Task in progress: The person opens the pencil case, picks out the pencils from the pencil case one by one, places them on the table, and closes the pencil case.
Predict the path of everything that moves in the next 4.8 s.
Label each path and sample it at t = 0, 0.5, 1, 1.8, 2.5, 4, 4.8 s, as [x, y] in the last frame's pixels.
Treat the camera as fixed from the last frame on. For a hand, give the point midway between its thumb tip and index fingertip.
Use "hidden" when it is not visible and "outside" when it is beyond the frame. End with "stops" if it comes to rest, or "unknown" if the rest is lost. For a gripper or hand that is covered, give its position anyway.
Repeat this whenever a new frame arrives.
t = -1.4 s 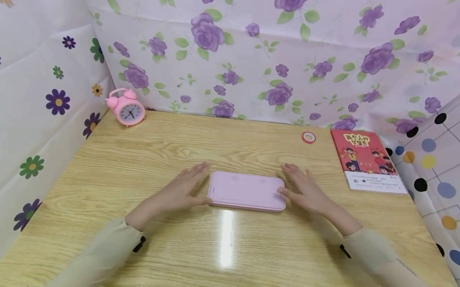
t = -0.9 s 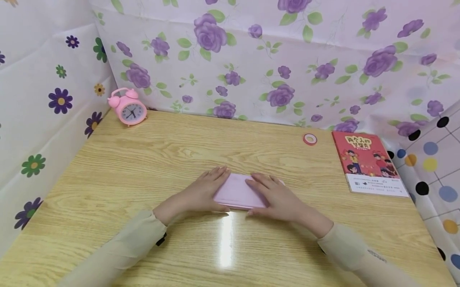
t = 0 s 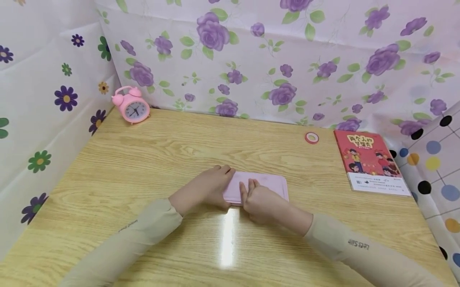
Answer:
pink pencil case: [250, 188] [250, 188] [250, 190] [249, 189] [250, 189] [250, 178] [250, 178]
left hand: [230, 186] [229, 186] [230, 186] [230, 185] [225, 184] [219, 186] [218, 185]
right hand: [242, 194] [241, 195] [260, 192] [262, 191] [265, 187] [270, 148] [267, 145]

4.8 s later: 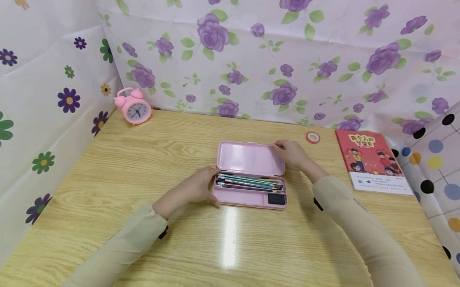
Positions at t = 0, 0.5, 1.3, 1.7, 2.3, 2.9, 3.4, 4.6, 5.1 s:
green striped pencil: hidden hidden hidden hidden [245, 179] [247, 179] [249, 180] [308, 200] [301, 204]
right hand: [267, 145] [272, 150] [252, 181] [250, 180] [250, 181] [251, 181] [251, 180] [304, 202] [297, 203]

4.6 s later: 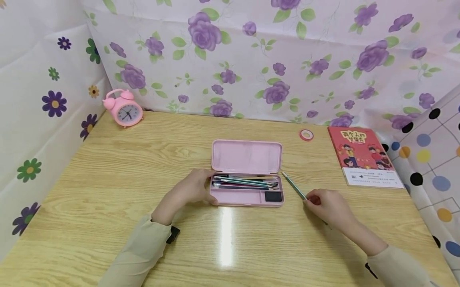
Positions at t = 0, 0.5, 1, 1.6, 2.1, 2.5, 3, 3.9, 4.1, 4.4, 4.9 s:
green striped pencil: [304, 198] [298, 202] stops
green striped pencil: hidden hidden hidden hidden [245, 182] [245, 183] [244, 183] [245, 181] [250, 182] [276, 181] [312, 191]
right hand: [300, 200] [293, 201] [291, 200] [275, 179] [248, 182] [245, 183] [246, 184] [246, 182] [250, 180] [270, 180] [305, 190]

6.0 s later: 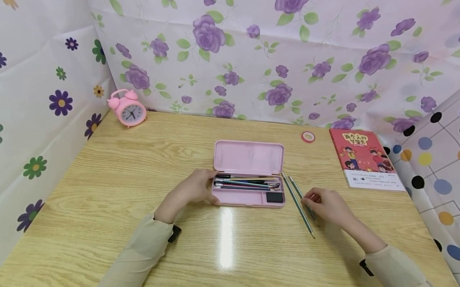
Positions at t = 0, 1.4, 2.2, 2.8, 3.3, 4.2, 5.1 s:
green striped pencil: [245, 183] [245, 183] [253, 181] [292, 185] [318, 194] [309, 201] [307, 202]
right hand: [299, 198] [246, 184] [253, 182] [289, 187] [312, 196] [304, 201] [293, 180]

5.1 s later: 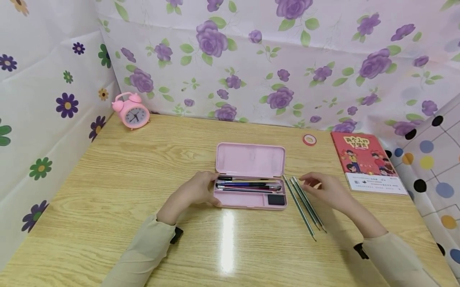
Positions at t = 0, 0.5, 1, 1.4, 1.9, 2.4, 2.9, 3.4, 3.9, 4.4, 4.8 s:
dark striped pencil: hidden [245, 190] [244, 189] [244, 189] [243, 188] [243, 188] [254, 179] [290, 180] [317, 194] [315, 200] [312, 202]
right hand: [295, 183] [260, 183] [250, 190] [250, 190] [251, 191] [250, 192] [257, 185] [292, 189] [315, 201] [312, 205] [310, 204]

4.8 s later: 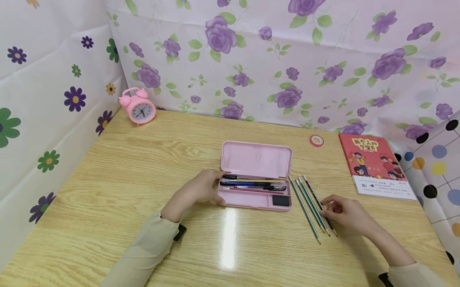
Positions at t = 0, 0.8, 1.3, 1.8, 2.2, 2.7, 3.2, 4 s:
red striped pencil: [254, 191] [254, 191] [254, 191] [252, 190] [260, 186] [305, 188] [330, 204] [324, 208]
right hand: [315, 205] [294, 185] [261, 188] [255, 192] [264, 190] [302, 193] [322, 203] [317, 206]

